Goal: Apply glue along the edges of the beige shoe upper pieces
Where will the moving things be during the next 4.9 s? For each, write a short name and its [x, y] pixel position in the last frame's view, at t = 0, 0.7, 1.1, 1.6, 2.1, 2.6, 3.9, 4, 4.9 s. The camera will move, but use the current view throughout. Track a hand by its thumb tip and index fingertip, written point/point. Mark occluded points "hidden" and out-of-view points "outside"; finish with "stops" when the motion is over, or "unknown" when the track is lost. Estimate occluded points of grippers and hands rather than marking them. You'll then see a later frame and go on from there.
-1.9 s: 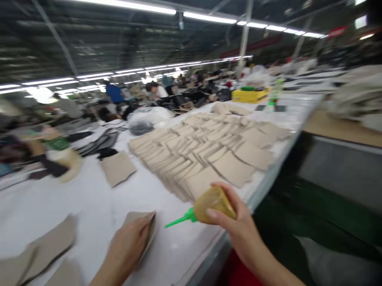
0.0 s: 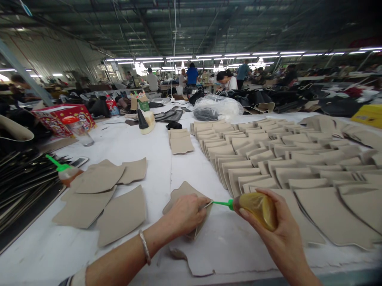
amber glue bottle with green nozzle: [254, 209] [252, 214] [251, 222] [249, 231] [249, 239] [253, 232] [258, 214] [258, 213] [253, 228]
right hand: [245, 209]/[257, 193] [246, 215]/[255, 199] [244, 223]/[251, 207] [245, 230]/[250, 211] [245, 237]/[250, 216] [247, 234]/[255, 215] [249, 216]/[261, 197] [248, 216]/[260, 198] [248, 230]/[258, 212]

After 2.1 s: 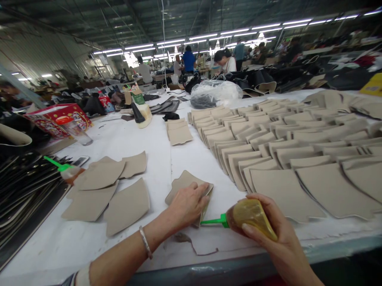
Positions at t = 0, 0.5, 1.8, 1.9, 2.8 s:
amber glue bottle with green nozzle: [249, 218] [253, 212] [257, 195] [257, 194] [253, 209]
right hand: [245, 217]/[250, 198] [247, 214]/[255, 196] [249, 197]/[260, 178] [248, 197]/[259, 179] [248, 210]/[257, 193]

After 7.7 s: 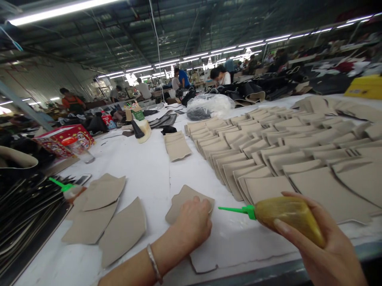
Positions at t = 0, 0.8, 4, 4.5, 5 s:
amber glue bottle with green nozzle: [285, 218] [247, 210] hidden hidden [246, 237]
left hand: [204, 218]/[208, 215] [202, 210]/[207, 204] unknown
right hand: [273, 216]/[284, 197] [236, 211]/[246, 190] unknown

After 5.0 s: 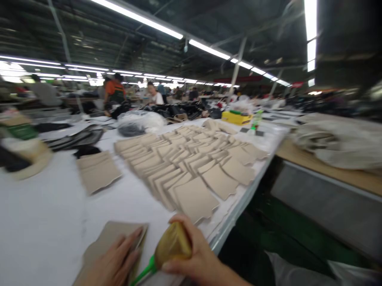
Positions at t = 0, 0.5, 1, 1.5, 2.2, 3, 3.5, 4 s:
amber glue bottle with green nozzle: [171, 248] [176, 242] [177, 243] [178, 241] [179, 235] [179, 227] [178, 219] [179, 214]
right hand: [166, 270]/[172, 223] [170, 253]/[176, 220] [171, 251]/[177, 221] [173, 249]/[178, 218] [172, 242]/[180, 214] [173, 235]/[180, 210] [171, 227]/[178, 203] [173, 220]/[180, 198]

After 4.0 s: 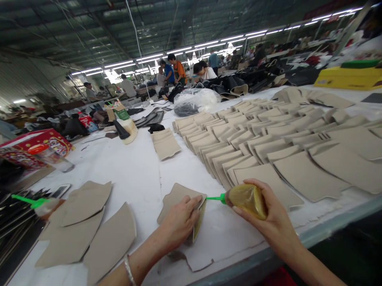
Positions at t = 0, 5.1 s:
beige shoe upper piece: [181, 208] [167, 150]
beige shoe upper piece: [85, 204] [174, 208]
left hand: [196, 210]/[204, 198] [185, 205]/[193, 199]

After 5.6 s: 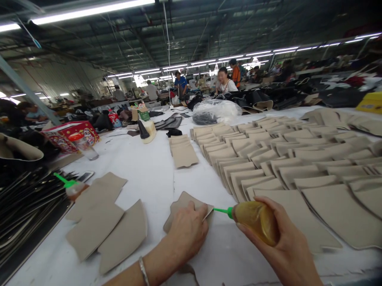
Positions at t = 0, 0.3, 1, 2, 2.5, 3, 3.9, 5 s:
amber glue bottle with green nozzle: [255, 220] [255, 218] [258, 213] [255, 234] [256, 237] [254, 245] [257, 227] [258, 225]
right hand: [245, 219]/[256, 199] [246, 217]/[257, 200] [247, 213]/[259, 199] [248, 228]/[254, 210] [250, 238]/[256, 218] [250, 244]/[253, 221] [248, 229]/[256, 211] [250, 226]/[259, 208]

